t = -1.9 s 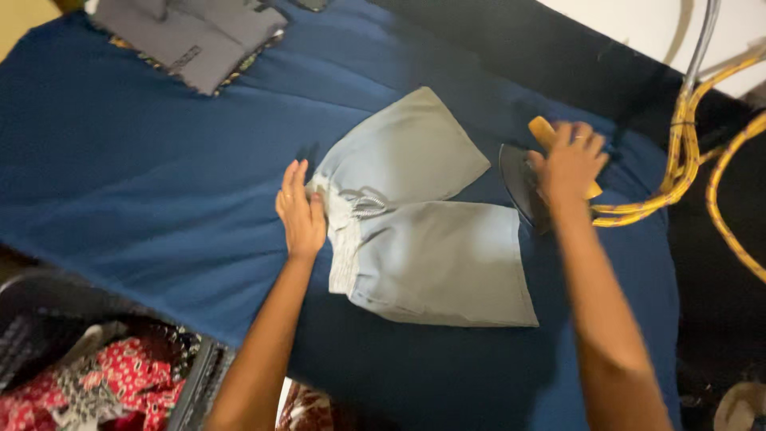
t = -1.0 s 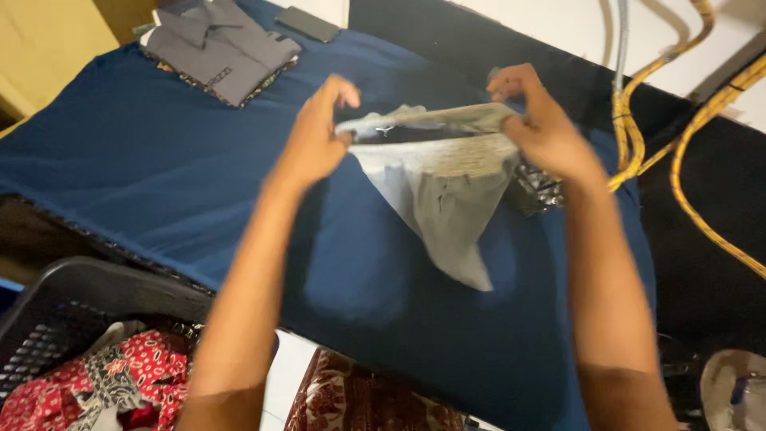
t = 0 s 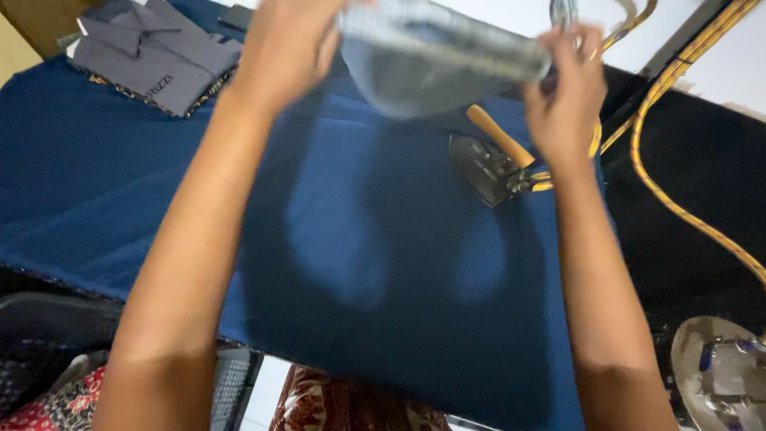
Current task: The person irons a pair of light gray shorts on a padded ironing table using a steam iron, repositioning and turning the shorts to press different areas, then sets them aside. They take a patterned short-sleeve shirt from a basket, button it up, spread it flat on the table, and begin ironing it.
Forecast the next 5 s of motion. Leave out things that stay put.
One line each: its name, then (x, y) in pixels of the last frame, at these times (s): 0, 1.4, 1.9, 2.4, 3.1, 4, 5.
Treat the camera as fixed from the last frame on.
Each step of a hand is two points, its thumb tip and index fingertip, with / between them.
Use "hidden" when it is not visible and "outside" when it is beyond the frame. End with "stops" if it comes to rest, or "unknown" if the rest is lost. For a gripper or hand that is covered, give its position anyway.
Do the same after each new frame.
light gray shorts: (433, 57) (391, 228) (396, 236) (382, 236) (386, 257) (379, 238) (389, 229)
left hand: (329, 38)/(344, 10) (435, 292)/(434, 251) (375, 217)/(357, 194) (341, 188)/(353, 163) (400, 196)/(401, 175) (350, 161)/(358, 135) (368, 150)/(358, 115)
right hand: (525, 80)/(543, 43) (442, 154)/(436, 144) (433, 193)/(451, 201) (392, 270)/(394, 267) (445, 205)/(446, 189) (410, 202)/(411, 175) (430, 200)/(443, 175)

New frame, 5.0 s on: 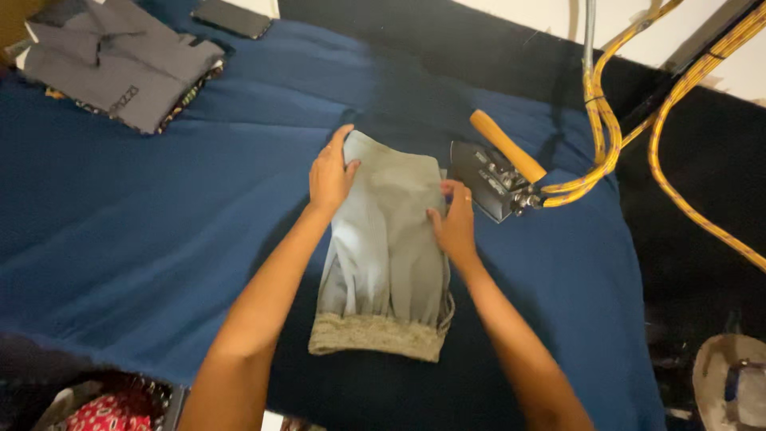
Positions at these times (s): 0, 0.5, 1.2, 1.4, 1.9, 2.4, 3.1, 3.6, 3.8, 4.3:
steam iron with wooden handle: (496, 171) (494, 174) (476, 216) (409, 227) (402, 201) (417, 201) (416, 251) (403, 192) (411, 260) (406, 206)
left hand: (360, 160)/(348, 123) (427, 237)/(403, 199) (376, 260)/(356, 213) (372, 266)/(345, 213) (340, 242)/(333, 211) (332, 251)/(344, 220) (332, 249)/(340, 221) (322, 230)/(324, 205) (331, 229)/(334, 208) (338, 243)/(334, 214)
right hand: (430, 212)/(444, 186) (496, 152)/(521, 132) (475, 194)/(475, 184) (415, 209)/(422, 189) (397, 181)/(409, 167) (423, 180)/(438, 170) (439, 235)/(434, 217) (410, 173)/(411, 157) (430, 247)/(412, 228) (421, 185)/(426, 173)

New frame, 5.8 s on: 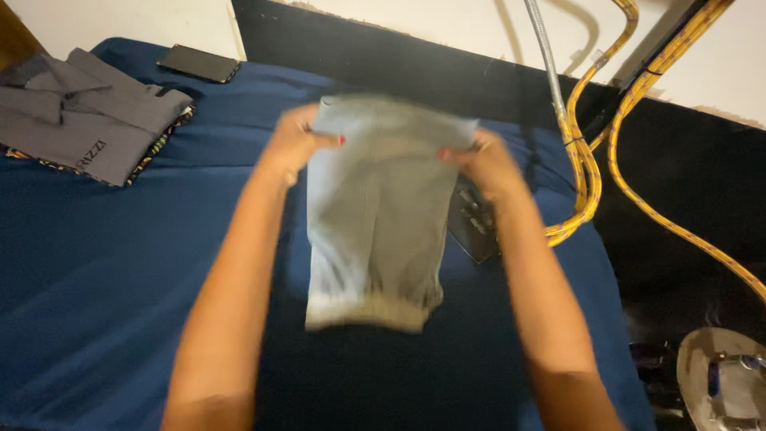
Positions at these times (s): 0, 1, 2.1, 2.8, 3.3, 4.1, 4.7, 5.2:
light gray shorts: (381, 210) (374, 279) stops
steam iron with wooden handle: (478, 218) (478, 218) (478, 218) (478, 218) (477, 213) (405, 268) (377, 256) (385, 271)
left hand: (345, 141)/(348, 120) (338, 364)/(330, 348) (317, 350)/(334, 336) (437, 264)/(432, 225) (418, 256)/(410, 225) (330, 284)/(327, 252) (305, 265)/(297, 233) (309, 265)/(305, 238)
right hand: (441, 157)/(442, 143) (437, 358)/(439, 342) (455, 338)/(449, 326) (394, 383)/(400, 325) (492, 229)/(496, 209) (416, 248)/(428, 242) (393, 244)/(385, 224) (401, 258)/(410, 242)

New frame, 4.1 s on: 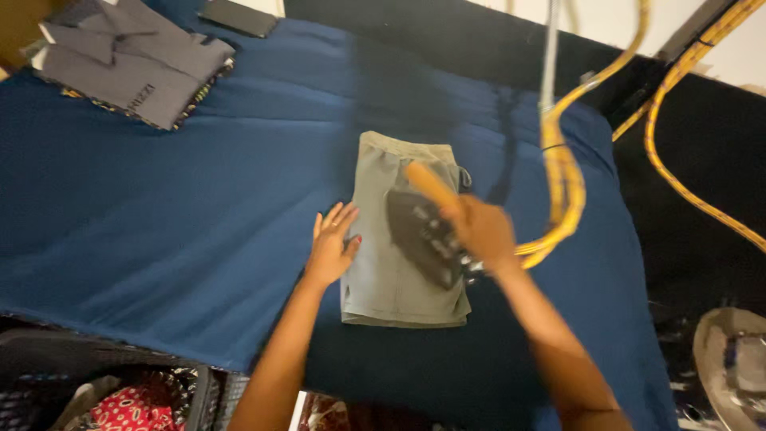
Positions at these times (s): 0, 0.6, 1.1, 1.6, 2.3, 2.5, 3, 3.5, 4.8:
steam iron with wooden handle: (433, 227) (405, 216) (412, 230) (405, 241) (386, 194) (386, 233) (450, 249) (468, 255) (408, 205)
left hand: (357, 240)/(356, 209) (335, 219)/(329, 188) (339, 219)/(337, 193) (337, 213)/(340, 191) (309, 207)/(318, 186) (316, 210)/(325, 188) (352, 242)/(365, 213) (348, 243)/(361, 214) (345, 241)/(337, 198)
right hand: (445, 208)/(456, 204) (421, 205)/(415, 185) (429, 219)/(438, 204) (427, 230)/(415, 207) (397, 169)/(400, 159) (402, 213)/(393, 198) (474, 240)/(484, 226) (493, 247)/(484, 215) (427, 192)/(433, 180)

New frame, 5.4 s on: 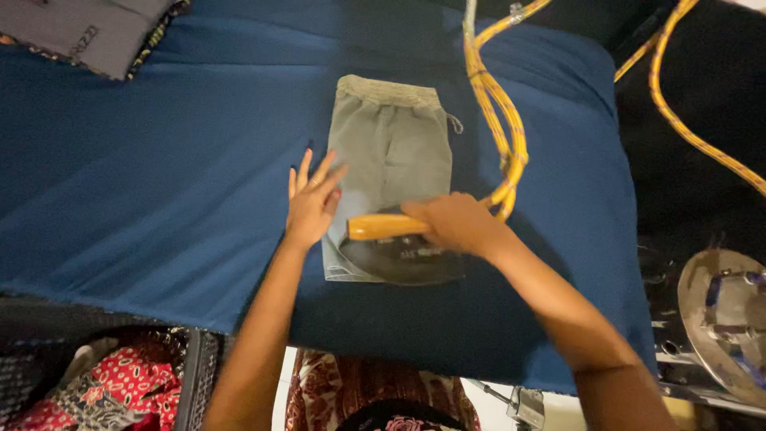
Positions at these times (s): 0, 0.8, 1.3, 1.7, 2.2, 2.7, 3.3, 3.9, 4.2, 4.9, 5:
light gray shorts: (390, 180) (390, 180) (399, 198) (392, 139) (391, 144) (393, 140) (390, 147) stops
steam iron with wooden handle: (402, 248) (529, 173) (529, 173) (529, 173) (529, 173) (529, 173) (521, 173) (463, 160) (386, 146) (404, 180) (413, 175)
left hand: (336, 192)/(345, 169) (304, 224)/(331, 206) (338, 235)/(351, 225) (342, 120)/(338, 118) (336, 134)/(318, 141) (336, 177)/(322, 186) (430, 167)/(426, 121) (356, 142)/(352, 114) (333, 155)/(329, 164) (331, 165)/(325, 163) (330, 165)/(325, 165)
right hand: (425, 229)/(408, 212) (470, 228)/(464, 211) (471, 224)/(460, 221) (447, 121)/(448, 117) (450, 132)/(466, 132) (454, 173)/(465, 180) (521, 158)/(544, 145) (484, 142)/(480, 151) (386, 115)/(401, 123) (401, 161)/(426, 157) (413, 154)/(439, 150)

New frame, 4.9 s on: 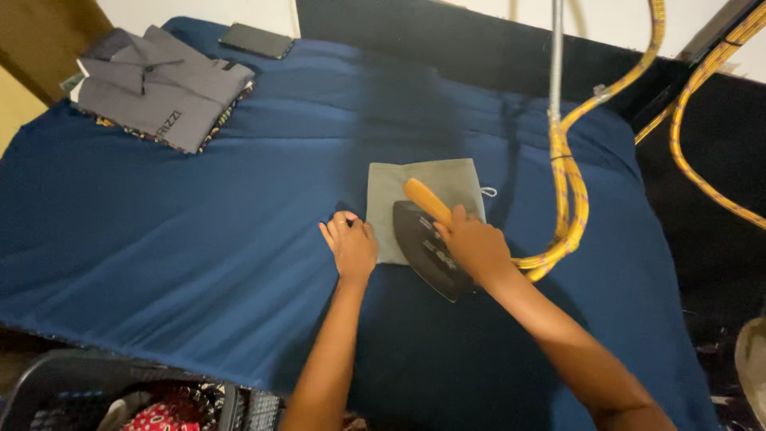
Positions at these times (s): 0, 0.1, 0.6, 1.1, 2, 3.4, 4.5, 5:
light gray shorts: (424, 212) (424, 212) (424, 212) (424, 212) (411, 167) (376, 230) (394, 215) (169, 170)
steam iron with wooden handle: (438, 242) (447, 237) (467, 186) (515, 242) (529, 216) (398, 232) (533, 224) hidden
left hand: (367, 226)/(361, 224) (366, 226)/(361, 226) (364, 226)/(358, 225) (364, 226)/(356, 224) (368, 155)/(368, 140) (313, 221)/(304, 201) (371, 231)/(342, 199) (143, 204)/(82, 185)
right hand: (436, 225)/(460, 221) (448, 218)/(472, 214) (473, 156)/(495, 157) (520, 218)/(545, 220) (533, 199)/(551, 192) (409, 217)/(401, 183) (427, 229)/(440, 196) (233, 169)/(232, 150)

